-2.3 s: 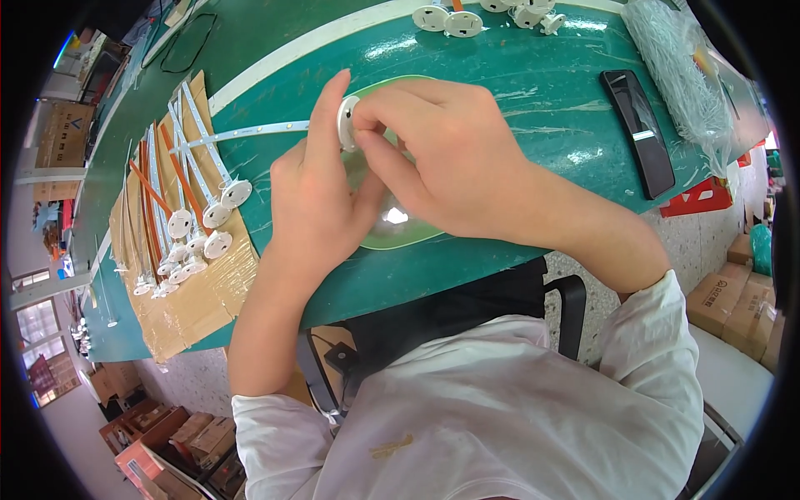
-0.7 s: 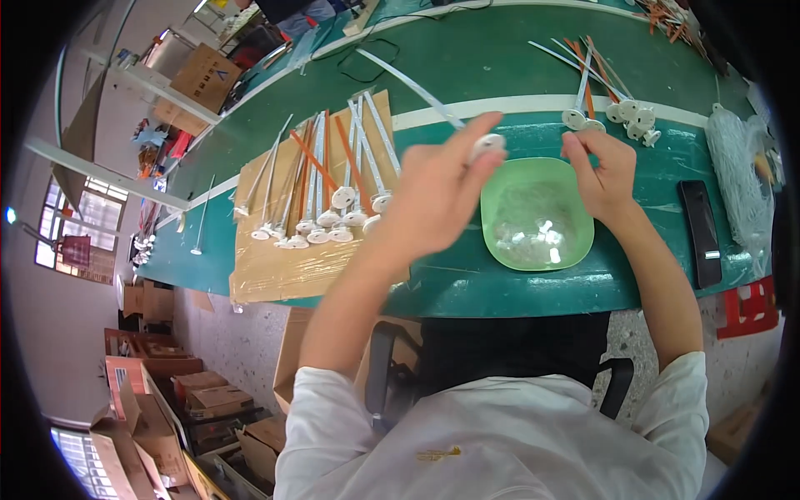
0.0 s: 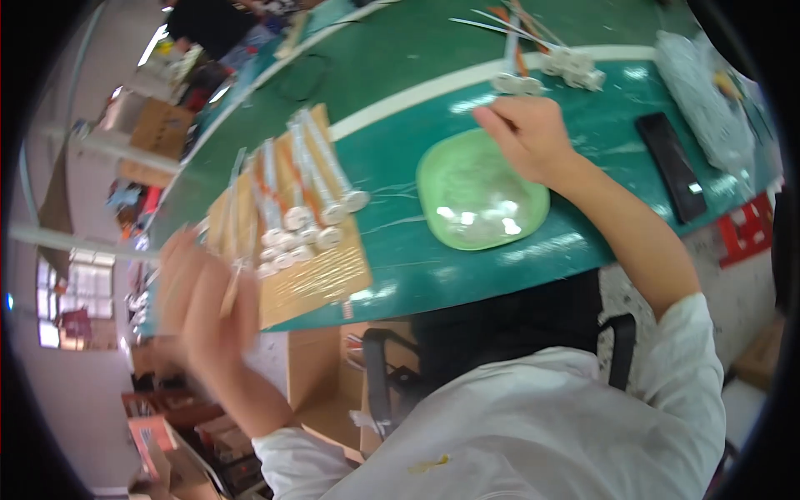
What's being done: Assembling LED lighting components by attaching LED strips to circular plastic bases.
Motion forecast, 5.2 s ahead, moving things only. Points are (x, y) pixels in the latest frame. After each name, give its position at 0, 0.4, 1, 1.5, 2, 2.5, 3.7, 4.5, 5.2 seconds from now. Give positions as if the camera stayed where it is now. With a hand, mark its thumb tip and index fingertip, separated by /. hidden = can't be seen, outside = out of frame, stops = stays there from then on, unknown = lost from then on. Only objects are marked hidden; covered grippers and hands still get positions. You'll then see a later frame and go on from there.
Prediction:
LED strip with round white base: hidden hidden hidden hidden (558, 58) (483, 144) (441, 140) (449, 181) (446, 170)
left hand: (241, 281)/(232, 276) outside outside outside/(268, 471) (408, 156)/(393, 177) (478, 180)/(456, 98) (463, 181)/(462, 139) (463, 182)/(466, 136) (466, 176)/(461, 135)
right hand: (479, 115)/(496, 123) (478, 104)/(500, 117) (535, 50)/(534, 37) (570, 64)/(562, 42) (556, 66)/(558, 43) (473, 156)/(484, 115) (462, 174)/(446, 168) (469, 176)/(451, 160) (471, 161)/(451, 152)

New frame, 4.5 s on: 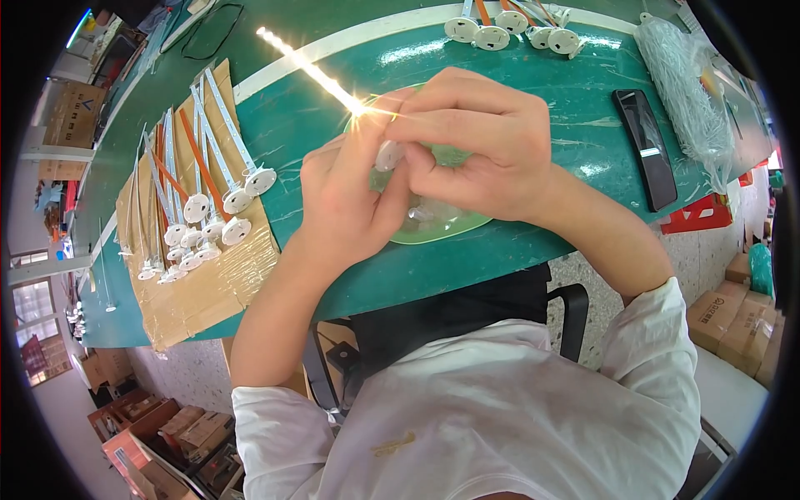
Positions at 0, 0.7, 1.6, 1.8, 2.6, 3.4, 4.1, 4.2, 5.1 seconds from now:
LED strip with round white base: (386, 152) (382, 136) (349, 114) (353, 115) hidden (341, 117) (360, 98) (363, 104) (374, 111)
small clear plastic piece: hidden hidden hidden hidden hidden (395, 120) (379, 120) (378, 120) (386, 126)
left hand: (404, 152)/(413, 92) (408, 144)/(405, 91) (372, 116)/(370, 92) (377, 118)/(375, 95) unknown
right hand: (414, 145)/(392, 125) (416, 126)/(391, 113) (427, 146)/(409, 135) (430, 148)/(411, 138) (427, 148)/(411, 143) (414, 126)/(408, 118) (406, 120)/(395, 112) (405, 122)/(394, 110) (409, 132)/(393, 116)

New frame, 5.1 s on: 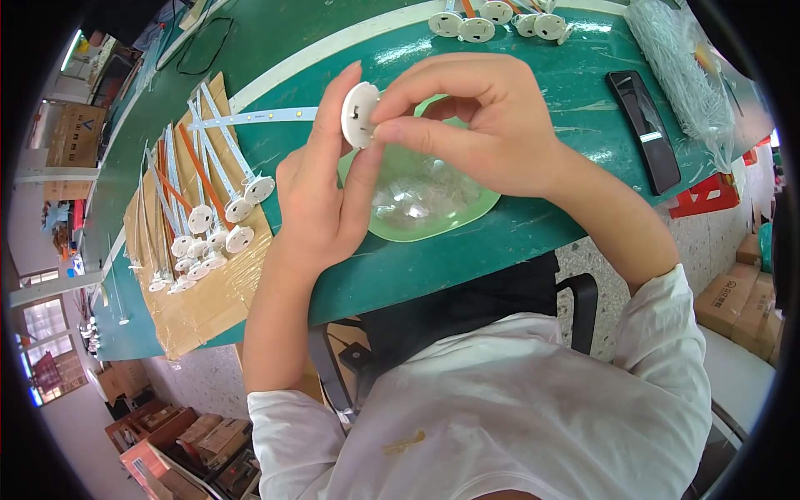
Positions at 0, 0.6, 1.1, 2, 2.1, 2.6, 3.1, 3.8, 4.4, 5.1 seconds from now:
LED strip with round white base: (360, 115) (376, 115) (322, 98) hidden hidden hidden hidden hidden hidden hidden
LED strip with round white base: (549, 26) (549, 26) (549, 26) (547, 37) (544, 36) (487, 3) (368, 144) (360, 168) (315, 127) (343, 129)
left hand: (374, 139)/(357, 65) (384, 138)/(368, 69) (328, 113)/(322, 72) (175, 170)/(152, 142) (226, 120)/(204, 102) (331, 111)/(314, 86) (389, 161)/(375, 78) (386, 174)/(382, 100) (338, 124)/(337, 101) (364, 129)/(359, 107)
right hand: (395, 132)/(378, 119) (399, 127)/(389, 117) (413, 66)/(407, 62) (561, 37)/(532, 16) (554, 37)/(522, 13) (505, 22)/outside (391, 138)/(377, 125) (393, 160)/(367, 156) (382, 154)/(376, 107) (415, 213)/(413, 198)

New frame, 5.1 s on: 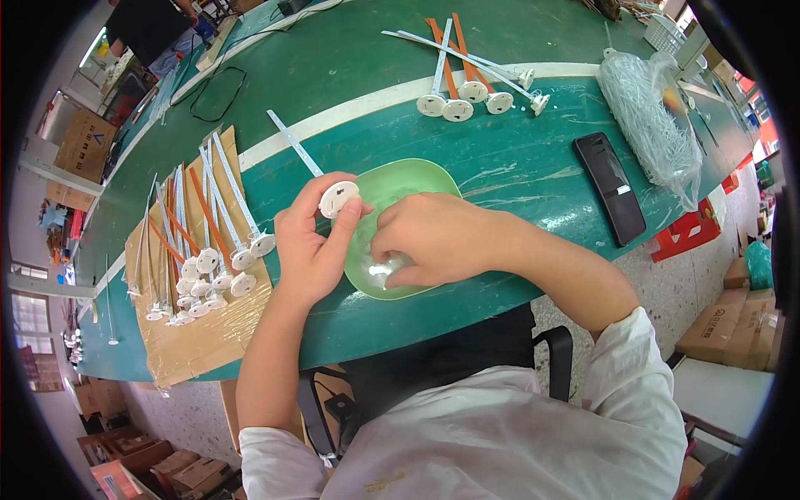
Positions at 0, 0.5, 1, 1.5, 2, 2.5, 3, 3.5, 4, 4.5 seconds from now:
LED strip with round white base: (339, 200) (338, 199) (333, 202) (325, 222) (310, 234) (318, 226) (324, 225) (321, 210) (345, 199) (347, 206)
small clear plastic piece: hidden hidden (369, 177) (355, 187) (345, 204) (355, 205) (362, 204) (361, 196) (359, 209) hidden
left hand: (356, 200)/(353, 180) (356, 203)/(351, 182) (357, 213)/(340, 166) (355, 226)/(335, 184) (354, 223)/(328, 199) (355, 217)/(337, 200) (356, 213)/(341, 200) (344, 218)/(322, 161) (349, 225)/(332, 157) (355, 227)/(339, 168)
right hand: (397, 275)/(396, 261) (388, 247)/(384, 239) (376, 171)/(369, 167) (374, 202)/(367, 190) (381, 215)/(357, 200) (377, 202)/(369, 188) (379, 207)/(373, 199) (382, 200)/(377, 193) (376, 209)/(371, 203) (370, 216)/(364, 210)

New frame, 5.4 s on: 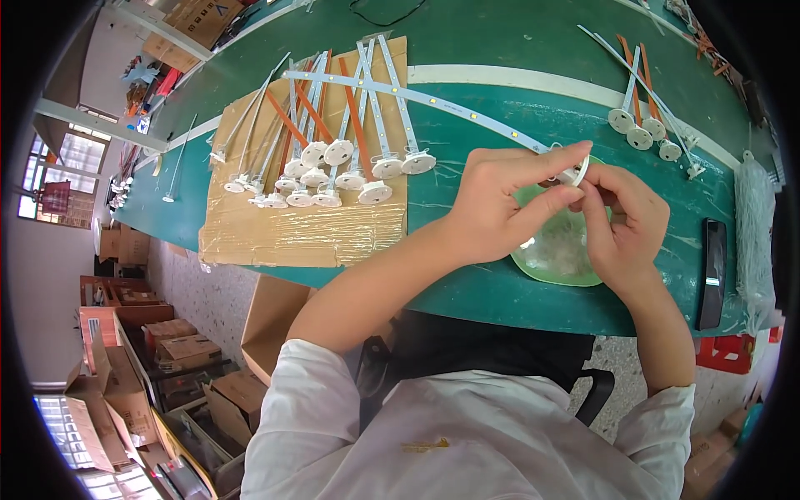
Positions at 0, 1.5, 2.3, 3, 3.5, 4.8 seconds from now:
LED strip with round white base: (695, 170) (695, 170) (681, 183) (671, 191) (585, 220) (564, 156)
left hand: (568, 195)/(590, 145) (271, 143)/(275, 132) (540, 126)/(541, 132) (527, 118)/(526, 118) (586, 220)/(624, 180) (564, 167)/(570, 139)
right hand: (580, 185)/(577, 174) (571, 194)/(560, 183) (641, 141)/(639, 135) (671, 169)/(675, 163) (579, 161)/(574, 156) (583, 174)/(582, 155)

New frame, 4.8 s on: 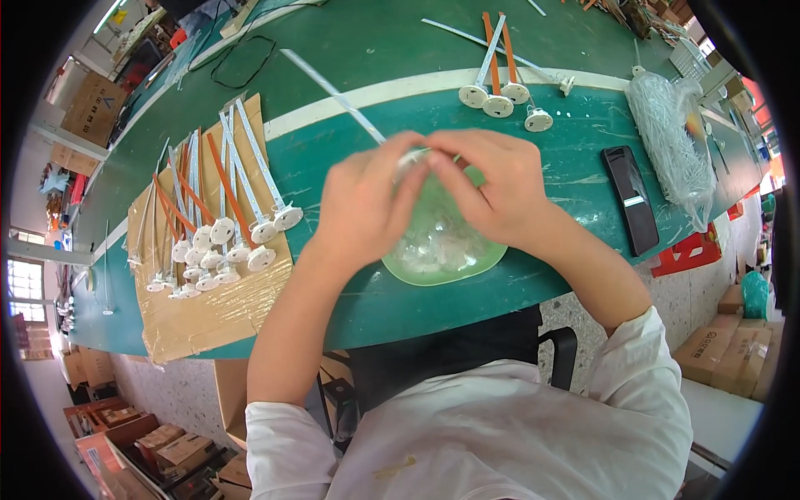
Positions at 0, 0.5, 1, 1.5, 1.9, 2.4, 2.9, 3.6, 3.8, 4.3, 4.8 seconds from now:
LED strip with round white base: (411, 160) (393, 155) (386, 154) (388, 155) (390, 156) (390, 139) (395, 166) (377, 157) (379, 154) (424, 147) (430, 142)
small clear plastic piece: hidden hidden hidden hidden (412, 200) (422, 156) (426, 148) (420, 153) (420, 153) (433, 152) (428, 157)
left hand: (420, 168)/(417, 139) (406, 155)/(401, 132) (405, 156)/(398, 133) unknown
right hand: (437, 168)/(429, 151) (434, 252)/(426, 237) (424, 219)/(421, 210) (427, 208)/(419, 204) (424, 206)/(422, 203) (432, 165)/(420, 155) (438, 146)/(430, 136) (427, 162)/(427, 156) (432, 162)/(433, 153) (447, 155)/(446, 146) (441, 160)/(442, 152)

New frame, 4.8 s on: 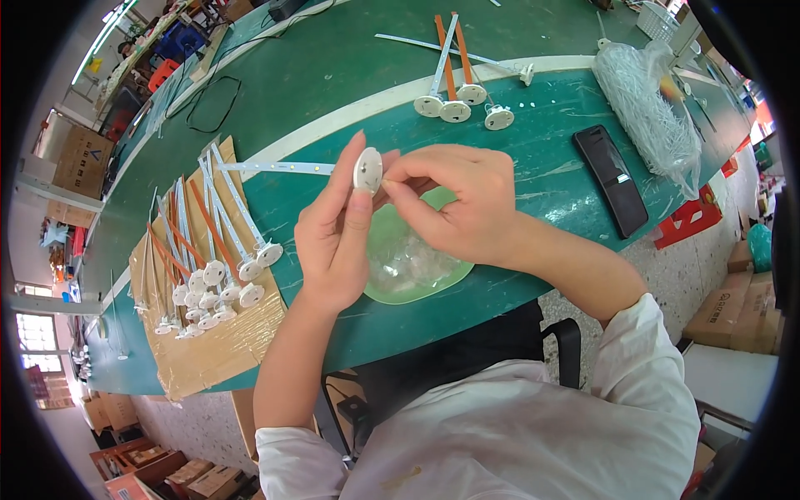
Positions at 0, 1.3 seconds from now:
LED strip with round white base: (368, 172) (350, 180)
left hand: (359, 189)/(360, 134) (350, 191)/(345, 149)
right hand: (396, 181)/(394, 174) (372, 205)/(373, 200)

